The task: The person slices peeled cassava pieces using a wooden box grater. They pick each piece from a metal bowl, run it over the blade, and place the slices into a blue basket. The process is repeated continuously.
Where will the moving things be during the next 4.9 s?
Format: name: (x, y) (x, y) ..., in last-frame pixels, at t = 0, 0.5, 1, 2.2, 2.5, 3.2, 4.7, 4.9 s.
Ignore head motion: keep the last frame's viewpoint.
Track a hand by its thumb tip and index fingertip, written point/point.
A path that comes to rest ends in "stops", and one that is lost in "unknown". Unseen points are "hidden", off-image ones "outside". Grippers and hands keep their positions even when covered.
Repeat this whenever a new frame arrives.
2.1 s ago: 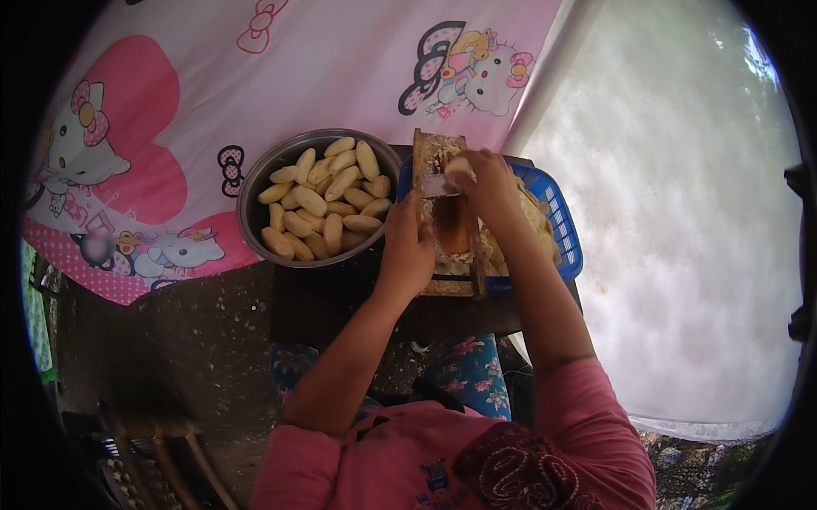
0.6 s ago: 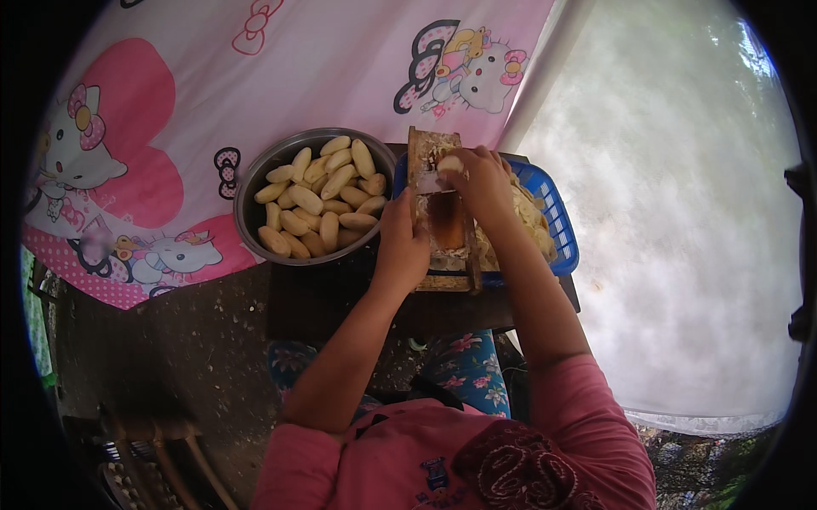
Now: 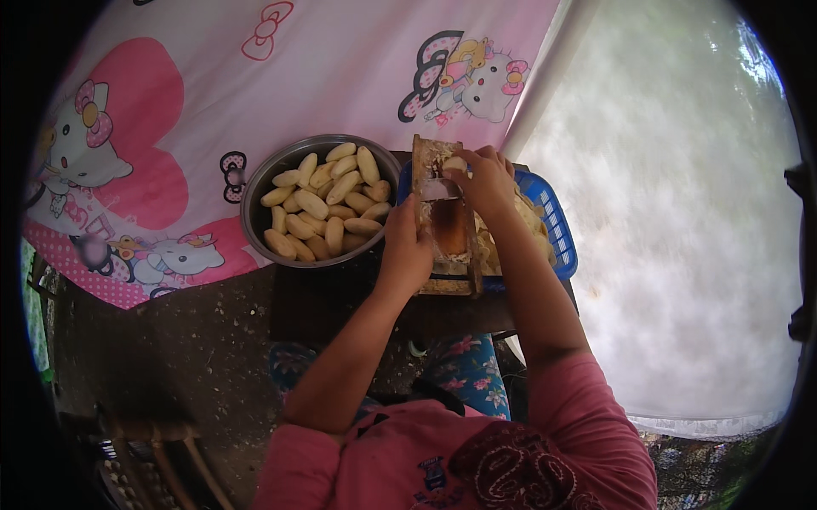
wooden slicer with metal blade: (446, 214) (444, 216) (444, 217) (538, 228) (532, 230) (527, 228) stops
peeled pale cassava piece: (453, 166) (453, 168) (452, 167) (542, 207) (541, 238) (537, 195) (532, 211) (527, 233)
left hand: (423, 231)/(410, 197) (420, 231)/(408, 197) (422, 232)/(410, 198) (520, 230)/(518, 200) (515, 234)/(505, 208) (509, 232)/(500, 211) (503, 229)/(492, 208) (502, 230)/(492, 206)
right hand: (450, 174)/(459, 152) (447, 178)/(455, 157) (446, 176)/(454, 156) (539, 210)/(547, 199) (537, 242)/(546, 228) (533, 198)/(540, 188) (527, 210)/(531, 197) (523, 233)/(528, 219)

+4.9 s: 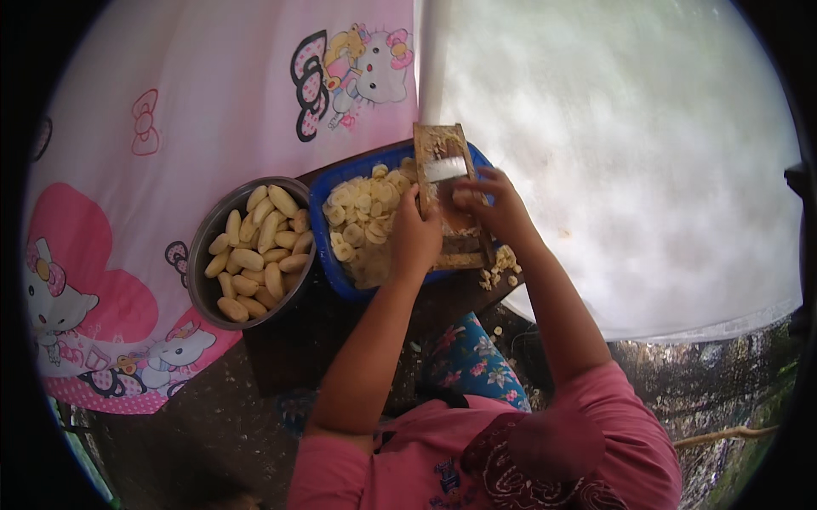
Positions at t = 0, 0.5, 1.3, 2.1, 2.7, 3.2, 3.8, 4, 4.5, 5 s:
peeled pale cassava piece: (463, 198) (461, 204) (455, 158) (459, 169) (458, 193) (459, 191) (450, 174) (450, 172) (452, 158) hidden
right hand: (458, 200)/(459, 183) (456, 201)/(459, 187) (447, 155)/(449, 151) (449, 171)/(452, 166) (454, 188)/(459, 181) (454, 191)/(460, 183) (447, 177)/(454, 168) (446, 177)/(453, 171) (454, 159)/(456, 154) (470, 245)/(453, 224)

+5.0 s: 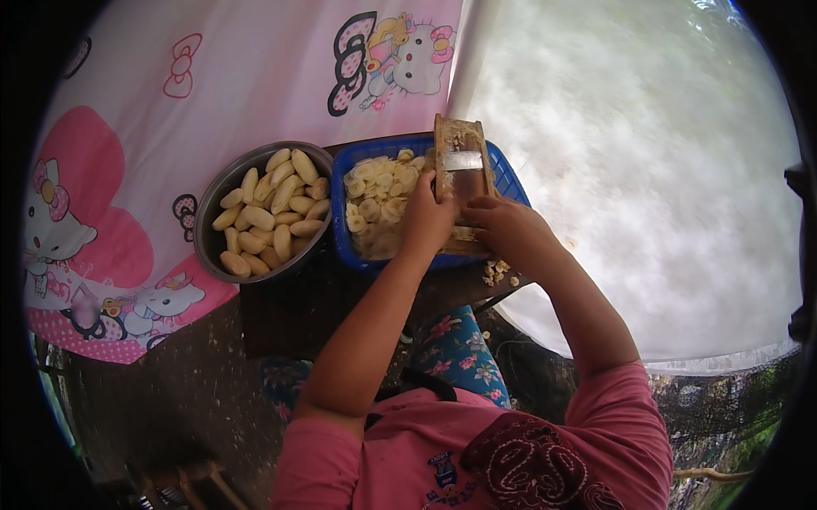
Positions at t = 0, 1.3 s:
left hand: (447, 192)/(432, 173) (280, 189)/(271, 178)
right hand: (482, 238)/(468, 216) (532, 236)/(533, 228)

